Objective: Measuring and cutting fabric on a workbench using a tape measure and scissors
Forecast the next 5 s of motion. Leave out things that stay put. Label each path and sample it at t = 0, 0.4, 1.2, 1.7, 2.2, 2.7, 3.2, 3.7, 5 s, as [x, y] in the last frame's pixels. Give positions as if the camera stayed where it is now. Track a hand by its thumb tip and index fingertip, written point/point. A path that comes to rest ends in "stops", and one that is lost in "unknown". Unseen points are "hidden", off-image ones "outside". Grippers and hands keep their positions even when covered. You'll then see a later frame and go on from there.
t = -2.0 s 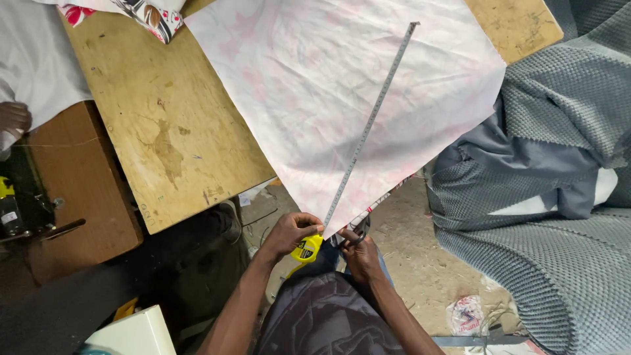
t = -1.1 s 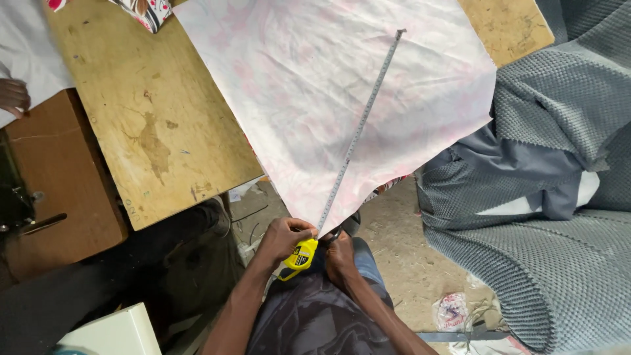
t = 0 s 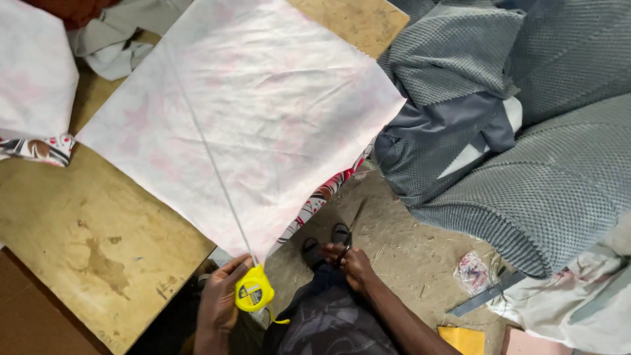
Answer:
yellow tape measure: [253, 291] [210, 281] [237, 287] [245, 277] [164, 265] [98, 255] stops
black-handled scissors: [349, 240] [393, 169] [363, 29] stops
folded white floral fabric sheet: [246, 123] [251, 107] [247, 119] [237, 95] [207, 113] [164, 120] [184, 120] [202, 108] [176, 67]
left hand: [250, 262]/[252, 254] [206, 250]/[211, 240] [229, 255]/[232, 254] [220, 254]/[225, 257] [115, 260]/[99, 274] [209, 207]/[190, 162] [213, 211]/[213, 210] [175, 202]/[186, 198] [53, 174]/[40, 173]
right hand: [330, 246]/[328, 245] [387, 171]/[379, 164] [343, 69]/[342, 50] [302, 178]/[292, 168] [275, 153]/[274, 144] [254, 190]/[225, 177] [258, 198]/[243, 202] [309, 152]/[305, 135] [356, 94]/[348, 73]

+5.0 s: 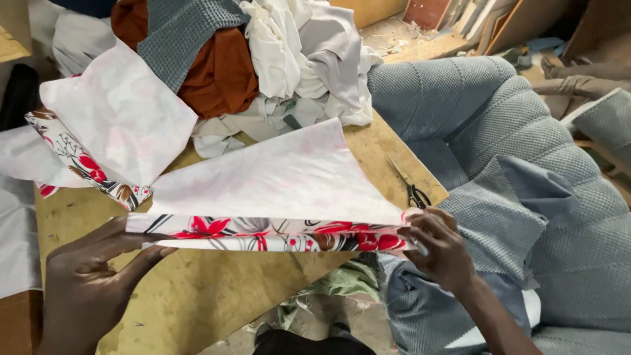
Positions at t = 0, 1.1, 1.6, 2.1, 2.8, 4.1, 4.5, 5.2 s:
folded white floral fabric sheet: [281, 192] hidden outside [251, 161] [266, 175] [261, 166] stops

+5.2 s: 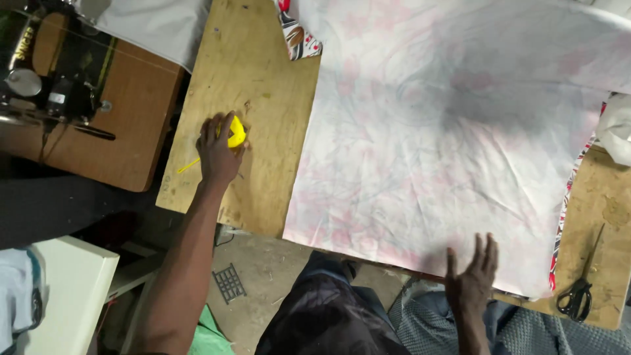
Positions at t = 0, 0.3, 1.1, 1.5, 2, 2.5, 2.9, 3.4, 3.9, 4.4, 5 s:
yellow tape measure: [233, 132] [235, 149] [269, 249] hidden hidden hidden [273, 223] [267, 228] [270, 226] [274, 224] [276, 227]
folded white floral fabric sheet: [449, 133] [449, 133] [437, 162] [431, 150] [432, 146] [431, 147] [425, 145] [433, 150] [429, 150] [447, 150] [443, 149]
left hand: [244, 145]/[233, 115] [247, 162]/[235, 138] [277, 256]/[280, 260] [300, 224]/[298, 224] [301, 221]/[302, 222] [293, 229]/[295, 219] [285, 233]/[296, 230] [286, 232]/[298, 227] [296, 232]/[306, 228] [290, 233]/[295, 233] [290, 237]/[295, 239]
right hand: [453, 252]/[481, 237] [444, 259]/[463, 242] [310, 246]/[309, 242] [338, 241]/[337, 239] [320, 251]/[318, 249] [310, 251]/[310, 251] [457, 256]/[463, 252] [535, 283]/[539, 290] [521, 280]/[532, 279] [399, 266]/[406, 247] [306, 211]/[319, 186]

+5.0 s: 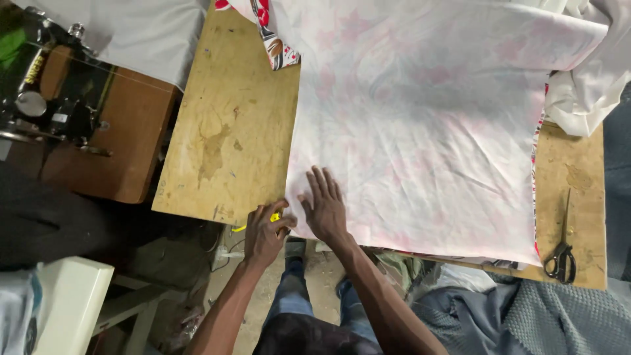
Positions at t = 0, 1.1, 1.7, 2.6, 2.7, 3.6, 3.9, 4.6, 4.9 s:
yellow tape measure: [274, 218] [276, 225] [386, 226] [260, 207] [260, 210] [264, 220] [259, 217] stops
black-handled scissors: [564, 244] [564, 244] [564, 244] [564, 244] [564, 244] [564, 244] [564, 244] [572, 268] [483, 325]
left hand: [288, 225]/[293, 226] [294, 233]/[292, 210] [409, 227]/[399, 204] [273, 214]/[269, 211] [273, 216]/[270, 214] stops
right hand: [302, 195]/[312, 171] [555, 260]/[567, 255] [396, 230]/[390, 222] [457, 239]/[464, 238] [457, 238]/[464, 238] [447, 235]/[456, 235] [532, 258]/[543, 255] [559, 291]/[545, 282] [479, 337]/[470, 347]

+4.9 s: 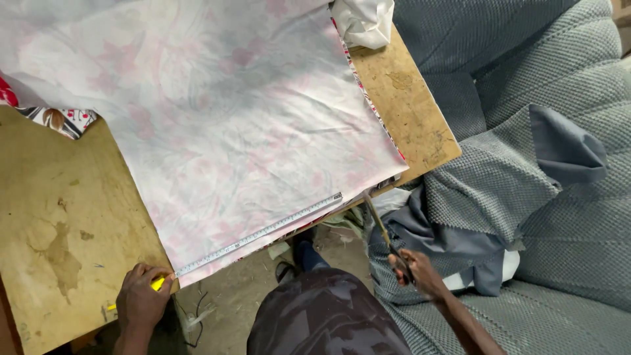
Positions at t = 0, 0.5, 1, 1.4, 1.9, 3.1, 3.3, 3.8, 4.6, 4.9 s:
yellow tape measure: [157, 283] [161, 280] [161, 281] [161, 283] [163, 282] [161, 284] [160, 284] [131, 268] [135, 258] [135, 258]
black-handled scissors: [389, 244] [381, 248] [365, 241] [366, 243] [368, 242] [362, 234] [360, 233] [358, 227] [356, 222] [351, 210]
left hand: [171, 277]/[171, 273] [174, 273]/[174, 270] [177, 274]/[174, 269] [172, 276]/[172, 272] [173, 277]/[175, 276] [176, 277]/[174, 273] [174, 277]/[172, 272] [140, 254]/[133, 251] [332, 195]/[311, 173] [331, 193]/[311, 170]
right hand: [392, 255]/[392, 267] [382, 256]/[389, 278] [362, 253]/[373, 268] [363, 256]/[379, 267] [368, 254]/[381, 265] [356, 247]/[371, 262] [354, 244]/[367, 259] [351, 239]/[367, 253] [352, 242]/[365, 251] [350, 225]/[365, 239]

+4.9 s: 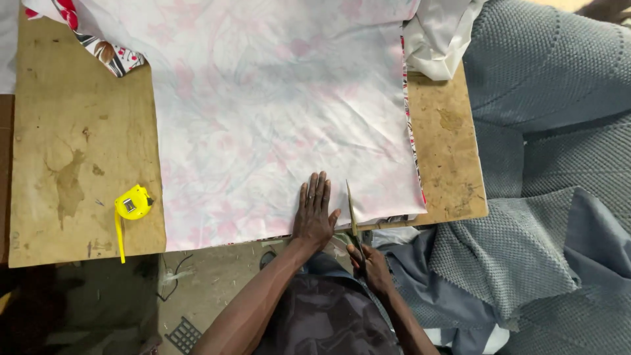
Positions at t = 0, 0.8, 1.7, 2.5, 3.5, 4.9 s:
black-handled scissors: [355, 231] [352, 212] [351, 195] [347, 182] [342, 163] [335, 118]
left hand: [341, 208]/[330, 178] [343, 207]/[329, 178] [327, 198]/[312, 171] [320, 211]/[294, 163] stops
right hand: [349, 245]/[358, 265] [342, 226]/[354, 250] [341, 205]/[347, 225] [337, 195]/[347, 217] [331, 174]/[341, 193] [325, 126]/[334, 145]

